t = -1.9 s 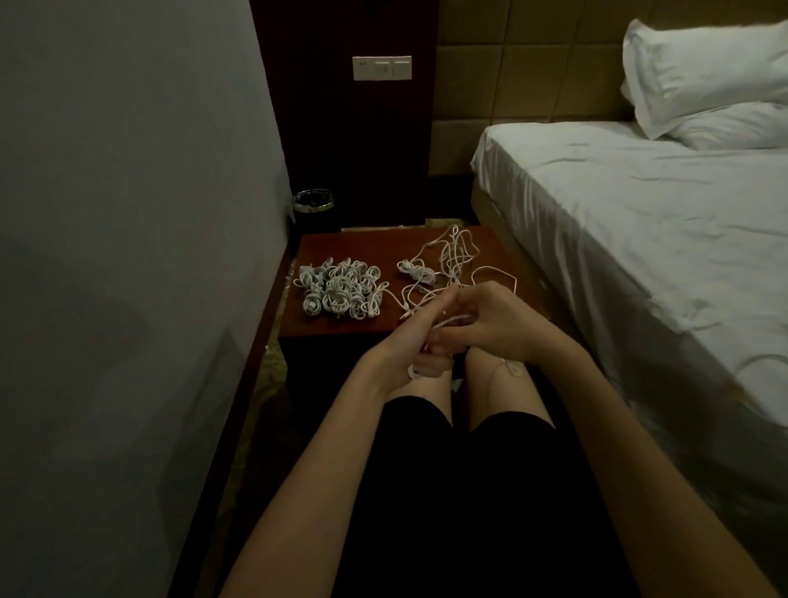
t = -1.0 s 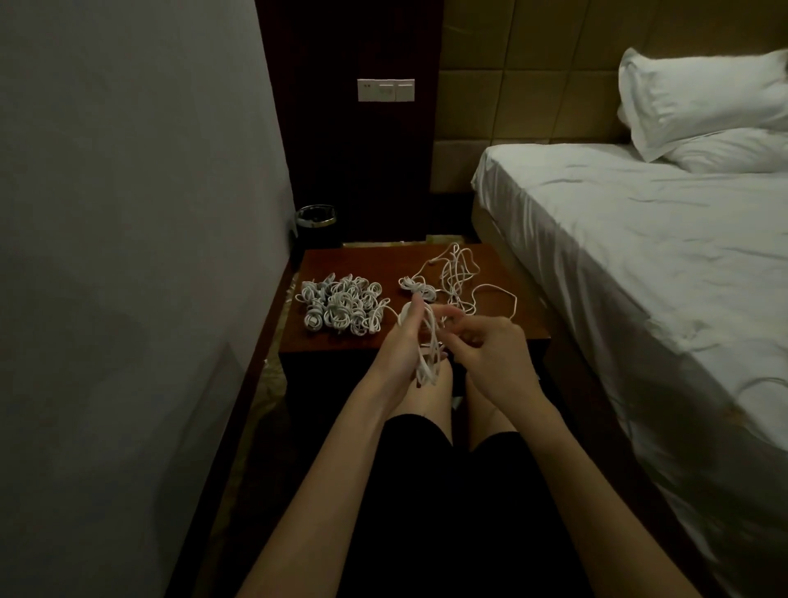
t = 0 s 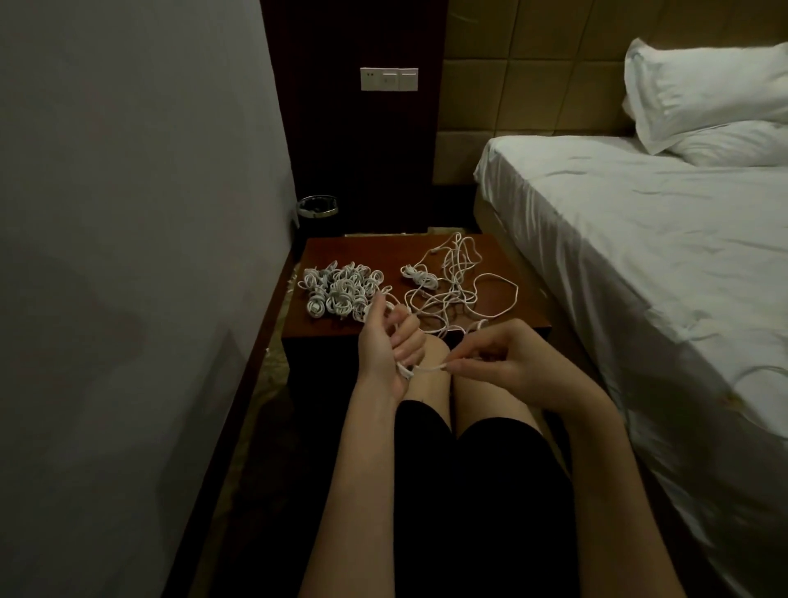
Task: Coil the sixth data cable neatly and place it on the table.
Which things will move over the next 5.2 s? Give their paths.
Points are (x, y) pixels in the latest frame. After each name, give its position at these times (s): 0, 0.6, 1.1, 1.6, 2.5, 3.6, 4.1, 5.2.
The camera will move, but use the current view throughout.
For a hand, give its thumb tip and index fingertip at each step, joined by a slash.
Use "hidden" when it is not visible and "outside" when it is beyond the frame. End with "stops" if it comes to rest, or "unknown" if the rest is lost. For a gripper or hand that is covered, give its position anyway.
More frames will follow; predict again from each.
white data cable: (399, 348) (438, 369) (442, 369) (433, 342) (403, 347) (398, 343) (439, 364) (463, 352)
left hand: (382, 287)/(397, 326) (463, 310)/(465, 357) (493, 326)/(485, 350) (458, 307)/(466, 339) (372, 297)/(391, 318) (383, 280)/(402, 316) (458, 302)/(475, 344) (456, 310)/(479, 362)
right hand: (444, 366)/(438, 369) (420, 377)/(444, 352) (461, 328)/(473, 328) (478, 312)/(478, 311) (453, 352)/(445, 359) (461, 381)/(448, 381) (433, 368)/(443, 354) (472, 343)/(466, 325)

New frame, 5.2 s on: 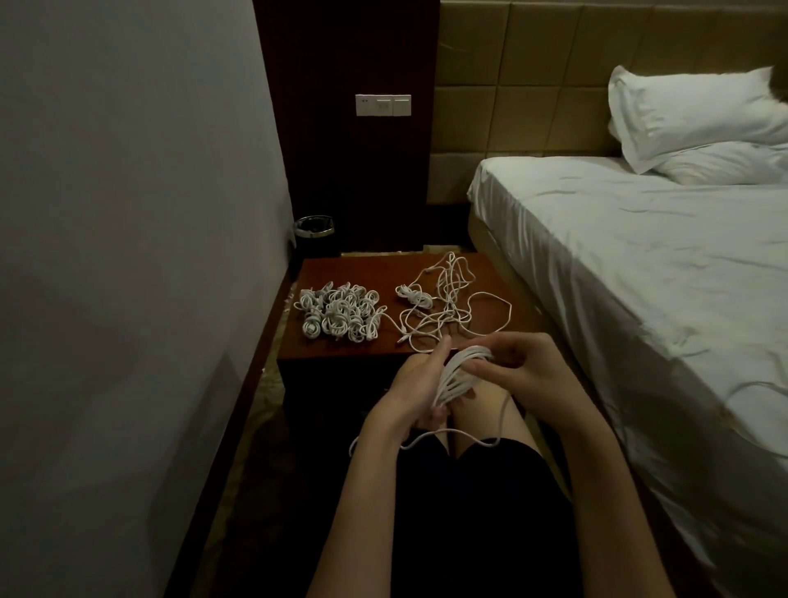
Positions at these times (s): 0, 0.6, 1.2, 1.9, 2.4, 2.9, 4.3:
white data cable: (456, 374) (464, 379) (442, 351) (432, 315) (447, 331) (421, 303) (438, 293)
left hand: (449, 332)/(472, 383) (457, 349)/(443, 385) (429, 321)/(424, 361) (413, 285)/(403, 328) (439, 305)/(433, 297) (420, 283)/(427, 262) (417, 265)/(430, 259)
right hand: (464, 364)/(458, 347) (467, 337)/(466, 342) (430, 353)/(433, 390) (416, 342)/(428, 381) (427, 289)/(449, 314) (417, 316)/(430, 350) (422, 315)/(433, 345)

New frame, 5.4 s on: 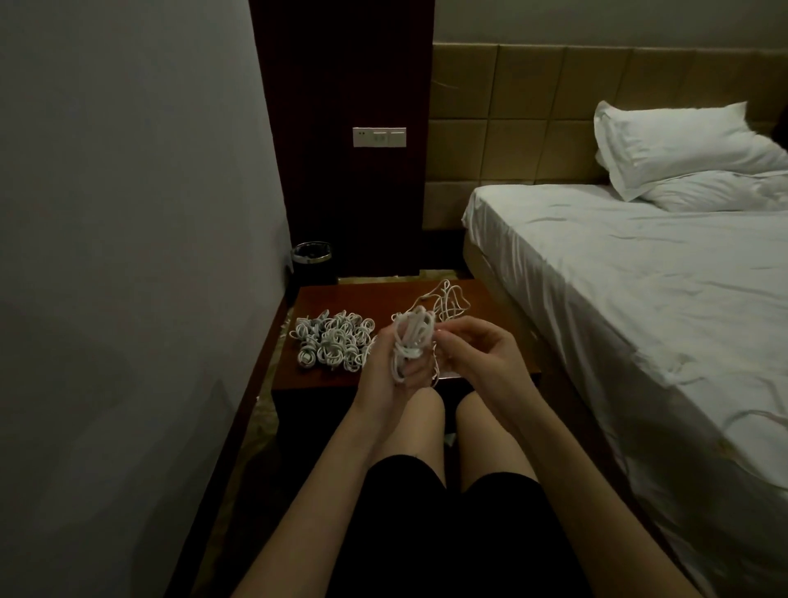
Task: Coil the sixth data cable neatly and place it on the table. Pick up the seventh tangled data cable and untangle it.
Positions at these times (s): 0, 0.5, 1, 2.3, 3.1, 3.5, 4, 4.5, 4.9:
white data cable: (412, 344) (421, 350) (444, 355) (435, 344) (406, 335) (416, 351) (377, 346) (363, 323) (379, 295)
left hand: (417, 312)/(434, 349) (416, 309)/(444, 325) (442, 322)/(456, 330) (452, 345)/(453, 314) (419, 338)/(409, 314) (415, 353)/(411, 328) (381, 356)/(375, 341) (366, 336)/(358, 325) (379, 314)/(375, 304)
right hand: (438, 336)/(427, 333) (453, 339)/(442, 346) (444, 339)/(445, 349) (453, 324)/(455, 312) (434, 333)/(441, 327) (424, 329)/(432, 310) (387, 353)/(387, 348) (370, 337)/(370, 327) (384, 315)/(380, 311)

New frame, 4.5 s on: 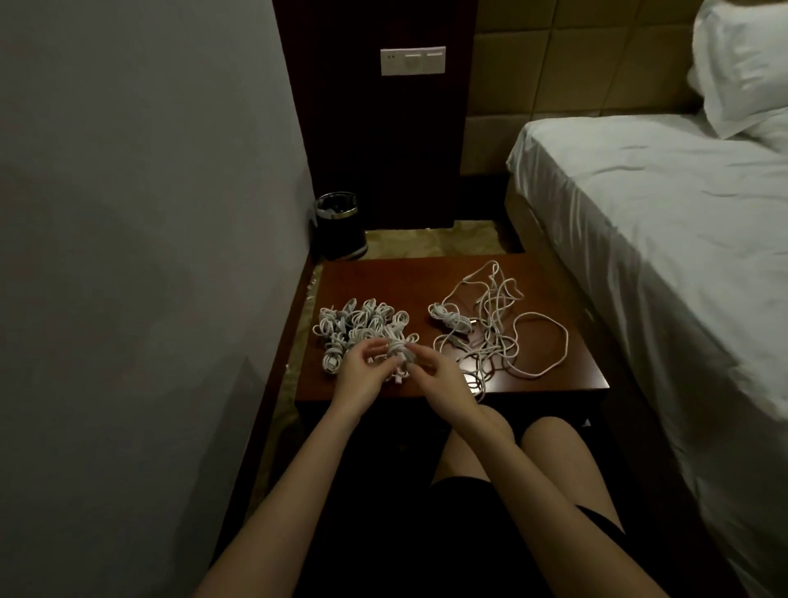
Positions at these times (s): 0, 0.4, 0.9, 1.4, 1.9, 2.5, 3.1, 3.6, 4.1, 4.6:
white data cable: (398, 353) (414, 314) (429, 341) stops
white data cable: (499, 324) (499, 324) (499, 324) (501, 313) (471, 266) (424, 228) (474, 198) (423, 196) (467, 209) (430, 183)
left hand: (400, 356)/(390, 339) (415, 319)/(410, 302) (405, 334)/(404, 317) (432, 344)/(430, 320) (472, 247)/(481, 253) (411, 151)/(425, 172) (485, 200)/(484, 230) (442, 157)/(440, 191) (499, 203)/(494, 233) (444, 147)/(449, 185)
right hand: (405, 360)/(404, 341) (421, 322)/(416, 313) (430, 373)/(435, 356) (479, 355)/(479, 353) (458, 232)/(452, 219) (467, 300)/(465, 306) (486, 172)/(480, 165) (477, 287)/(475, 301) (478, 194)/(468, 196) (455, 300)/(450, 309)

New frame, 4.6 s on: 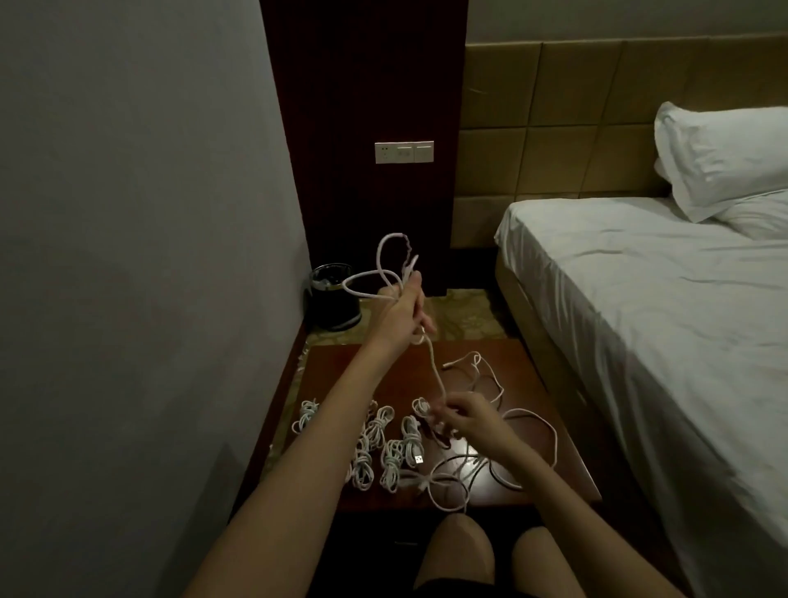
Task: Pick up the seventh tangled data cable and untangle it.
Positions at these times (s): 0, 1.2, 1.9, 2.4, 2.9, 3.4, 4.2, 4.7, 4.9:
white data cable: (404, 306) (429, 352) (435, 375) (451, 410) (435, 434) (434, 433) (439, 498) (484, 540) (477, 543)
left hand: (417, 272)/(422, 309) (425, 324)/(433, 327) (446, 338)/(480, 357) (480, 392)/(463, 434) (410, 388)/(461, 420) (403, 382)/(448, 396) (368, 411)/(403, 457) (504, 480)/outside (507, 500)/outside
right hand: (435, 409)/(429, 419) (508, 310)/(493, 316) (442, 375)/(453, 336) (452, 385)/(430, 363) (446, 431)/(437, 437) (430, 479)/(442, 544) (512, 562)/(498, 560) (448, 567)/(464, 541) (486, 556)/(482, 536)

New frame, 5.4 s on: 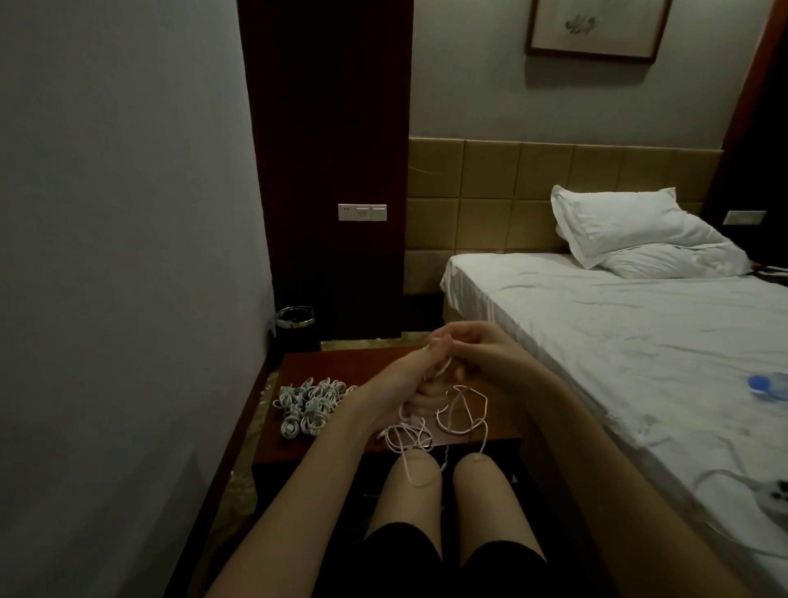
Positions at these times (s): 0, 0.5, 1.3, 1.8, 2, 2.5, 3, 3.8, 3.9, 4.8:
white data cable: (440, 376) (414, 353) (374, 381) (410, 391) (415, 390) (432, 384) (441, 378) (392, 379) (386, 381) (413, 397)
left hand: (452, 335)/(458, 381) (403, 310)/(437, 315) (348, 313)/(363, 339) (417, 325)/(436, 357) (428, 332)/(448, 367) (457, 348)/(444, 393) (448, 344)/(459, 411) (371, 328)/(387, 353) (362, 329)/(376, 355) (428, 342)/(449, 374)
right hand: (434, 344)/(424, 346) (430, 328)/(424, 324) (406, 399)/(403, 392) (384, 398)/(399, 368) (392, 398)/(407, 383) (427, 357)/(432, 352) (435, 334)/(435, 336) (413, 391)/(409, 380) (411, 397)/(406, 385) (380, 409)/(402, 374)

